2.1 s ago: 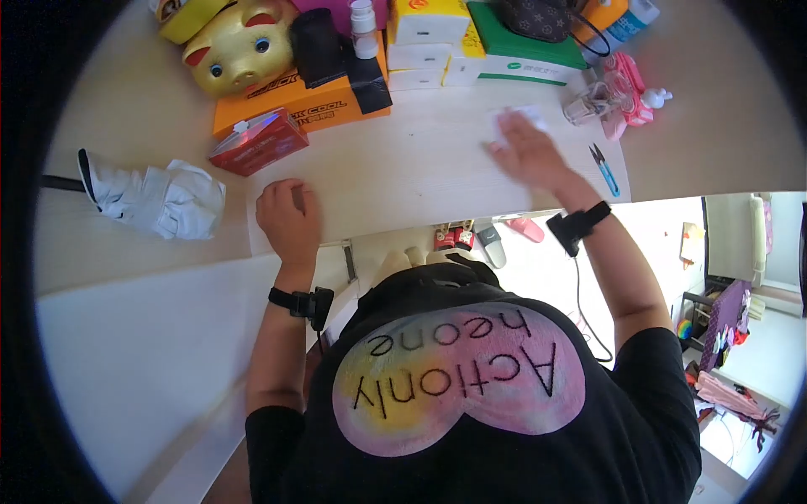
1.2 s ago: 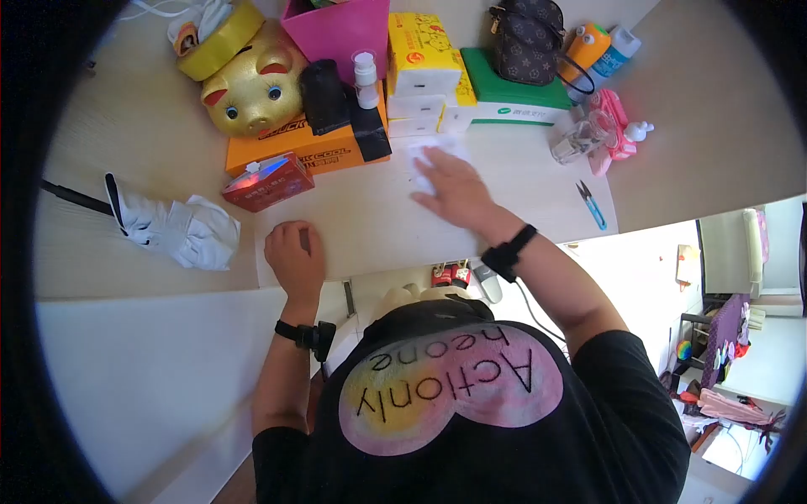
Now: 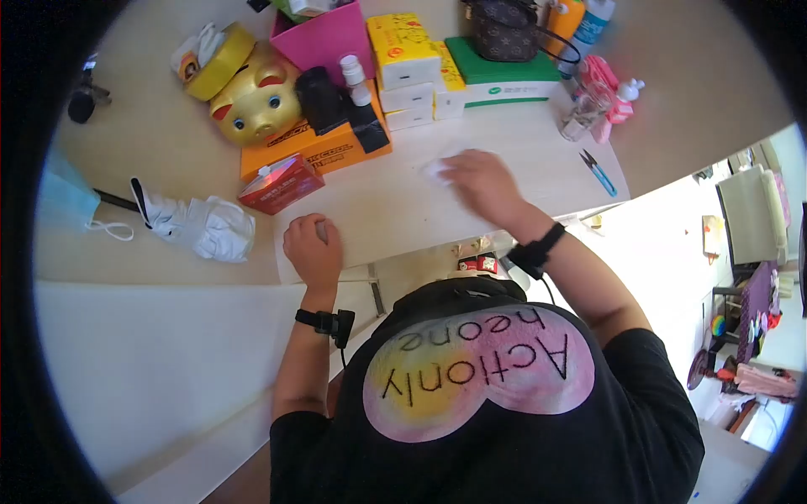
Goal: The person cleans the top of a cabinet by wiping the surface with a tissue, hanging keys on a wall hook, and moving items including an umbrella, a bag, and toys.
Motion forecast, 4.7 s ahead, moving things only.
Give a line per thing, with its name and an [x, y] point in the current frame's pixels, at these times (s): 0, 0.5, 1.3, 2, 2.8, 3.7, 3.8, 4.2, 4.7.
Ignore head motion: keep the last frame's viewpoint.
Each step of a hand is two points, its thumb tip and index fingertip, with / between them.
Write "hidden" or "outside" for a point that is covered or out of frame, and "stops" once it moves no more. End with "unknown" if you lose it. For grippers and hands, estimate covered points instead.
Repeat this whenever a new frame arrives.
white tissue: [436, 171] [515, 135] [485, 193] [556, 163] [528, 56] [518, 37] [525, 39] [543, 64] [519, 58]
small brown monogram handbag: [507, 28] [507, 28] [507, 28] [505, 15] outside outside outside outside [488, 6]
left hand: [330, 223]/[324, 219] [323, 225]/[318, 223] [326, 225]/[311, 221] [502, 28]/[460, 3] outside outside outside outside [485, 11]/outside
right hand: [457, 186]/[443, 175] [526, 144]/[518, 135] [490, 234]/[477, 213] [562, 194]/[552, 178] [502, 73]/[514, 53] [490, 52]/[500, 35] [493, 48]/[507, 33] [528, 78]/[537, 70] [525, 80]/[519, 61]

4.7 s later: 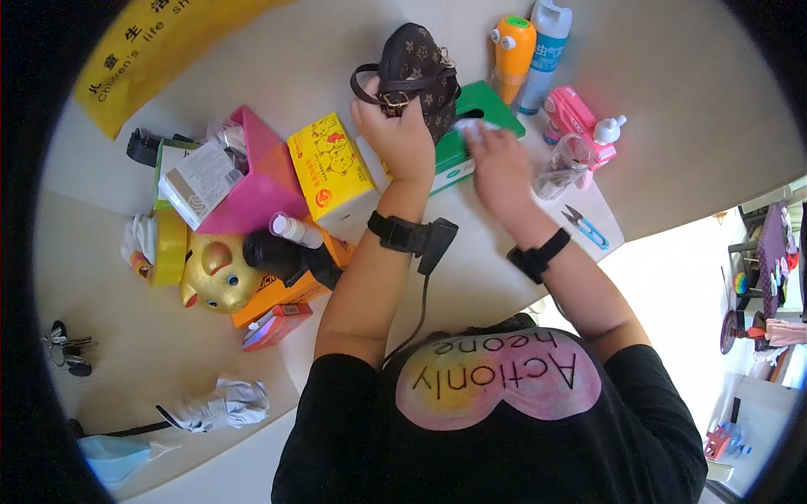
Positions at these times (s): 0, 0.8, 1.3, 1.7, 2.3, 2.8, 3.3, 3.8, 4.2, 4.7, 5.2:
white tissue: [472, 129] [485, 218] [525, 216] [522, 216] [520, 215] [520, 214] [519, 218] [519, 219] [491, 214] [518, 177] [497, 184]
small brown monogram handbag: [416, 81] [399, 82] [429, 102] [429, 102] [417, 103] [442, 89] [425, 93] stops
clear plastic cup: [564, 166] [564, 166] [560, 160] [525, 163] [524, 160] [524, 160] [522, 167] [370, 132] [362, 126] stops
left hand: [414, 93]/[382, 77] [404, 120]/[372, 119] [568, 170]/[569, 123] [517, 150]/[533, 121] [401, 84]/[387, 59] [460, 86]/[453, 61] [536, 146]/[526, 91] [370, 114]/[346, 79] [391, 202]/[358, 138] [349, 381]/[322, 329] [429, 359]/[412, 307]
right hand: [483, 156]/[472, 132] [473, 270]/[464, 236] [498, 260]/[499, 223] [502, 262]/[501, 222] [499, 259]/[501, 221] [499, 259]/[501, 220] [499, 259]/[500, 220] [501, 258]/[500, 222] [513, 227]/[498, 216] [493, 209]/[498, 172] [477, 221]/[476, 184]

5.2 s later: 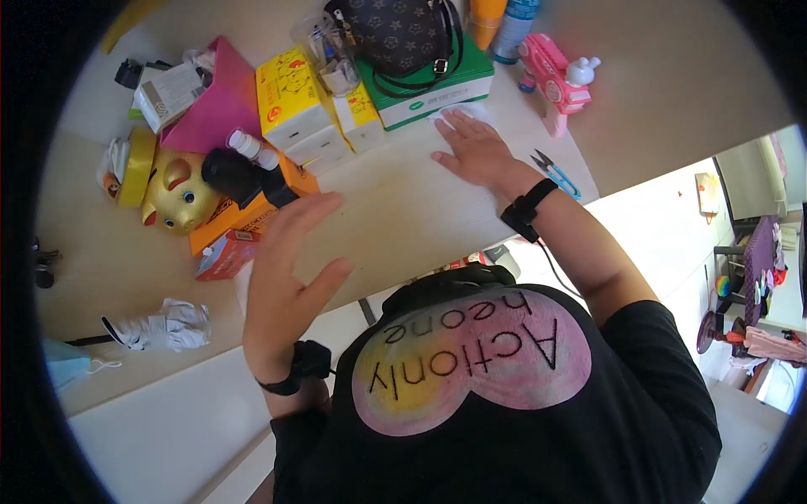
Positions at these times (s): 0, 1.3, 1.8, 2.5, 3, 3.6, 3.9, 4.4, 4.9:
white tissue: [460, 118] [485, 125] [485, 125] [473, 124] [494, 129] [486, 126] [476, 117] [506, 72] [529, 82]
blue thread snips: [556, 174] [549, 163] [509, 62] [470, 51] stops
pink toy bubble gun: [554, 76] [554, 76] [554, 76] [554, 76] [551, 74] [654, 233] [664, 273] [670, 308] [667, 318]
left hand: [345, 262]/[331, 199] [537, 162]/[547, 148] [367, 230]/[358, 197] [391, 204]/[395, 176] [510, 158]/[506, 123] [489, 145]/[487, 123] [498, 152]/[484, 121] [529, 92]/[509, 81] [528, 99]/[528, 92]
right hand: [438, 156]/[441, 121] [562, 158]/[558, 153] [528, 73]/[523, 74] [487, 111]/[493, 100] [562, 77]/[579, 49] [695, 257]/[723, 238] [691, 294]/[713, 286] [690, 326]/[708, 321] [687, 335]/[705, 333]

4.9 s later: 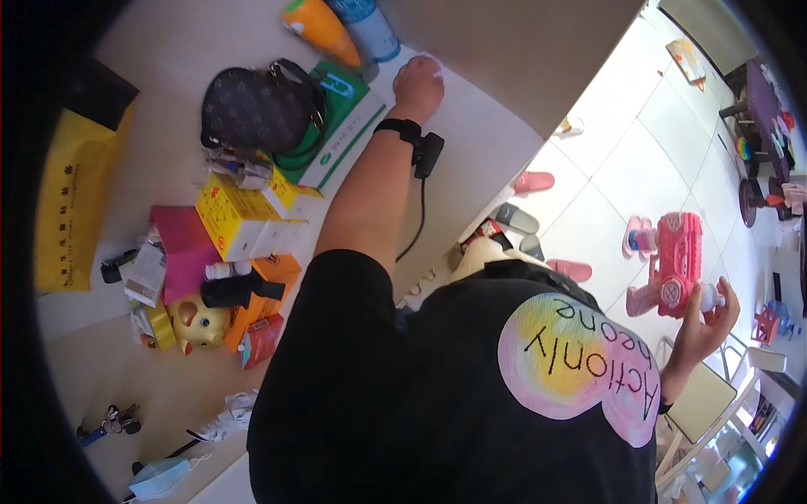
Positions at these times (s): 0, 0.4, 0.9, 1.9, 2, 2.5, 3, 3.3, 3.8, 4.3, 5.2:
white tissue: [427, 62] [536, 161] [473, 118] [433, 109] [428, 108] [430, 99] [423, 108] [423, 118] [429, 120] [427, 148] [436, 99]
pink toy bubble gun: [677, 263] [669, 265] [660, 274] [650, 270] [647, 269] [644, 270] stops
left hand: [438, 78]/[436, 70] [527, 158]/[544, 158] [484, 144]/[481, 138] [429, 125]/[438, 115] [431, 127]/[439, 119] [422, 104]/[429, 99] [419, 114]/[418, 114] [421, 128]/[420, 129] [427, 133]/[426, 130] [421, 161]/[422, 160] [447, 126]/[447, 99]
right hand: [699, 287]/[721, 280] [694, 289]/[720, 280] [683, 296]/[709, 287] [676, 298]/[704, 288] [672, 297]/[700, 287] unknown

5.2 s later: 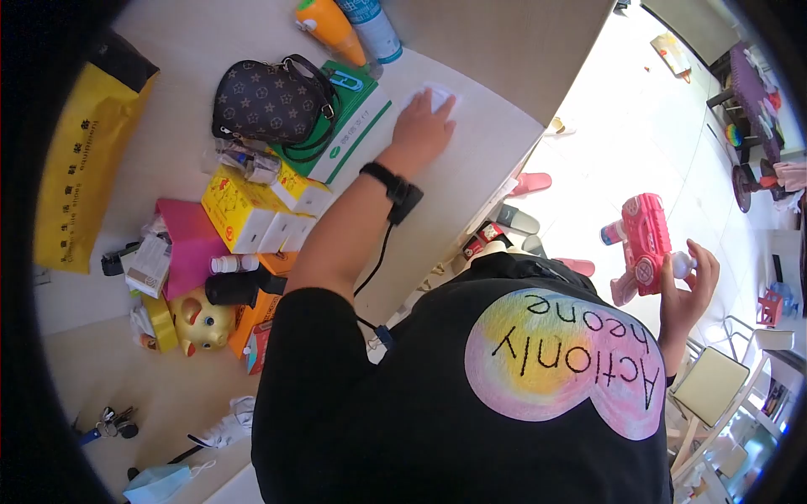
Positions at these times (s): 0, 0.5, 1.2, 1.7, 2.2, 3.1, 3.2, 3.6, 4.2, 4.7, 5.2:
white tissue: [440, 97] [462, 76] [427, 56] [435, 63] [525, 120] [533, 122] [537, 120] [513, 143] [510, 128] [507, 126] [508, 120]
pink toy bubble gun: [644, 243] [639, 248] [637, 264] [622, 240] [614, 238] [634, 232] [624, 231] [626, 231] [638, 247] stops
left hand: [451, 122]/[450, 97] [470, 100]/[474, 82] [440, 66]/[429, 56] [456, 82]/[441, 61] [533, 151]/[532, 119] [537, 156]/[545, 129] [539, 155]/[548, 130] [514, 181]/[519, 147] [518, 167]/[515, 128] [513, 167]/[511, 126] [516, 160]/[515, 118]
right hand: [671, 259]/[690, 240] [667, 262]/[684, 241] [662, 280]/[680, 259] [652, 255]/[669, 232] [645, 250]/[660, 225] [662, 245]/[678, 223] [654, 240]/[670, 218] [654, 245]/[670, 223] [660, 262]/[678, 243] [658, 260]/[674, 241] [655, 256]/[671, 235]

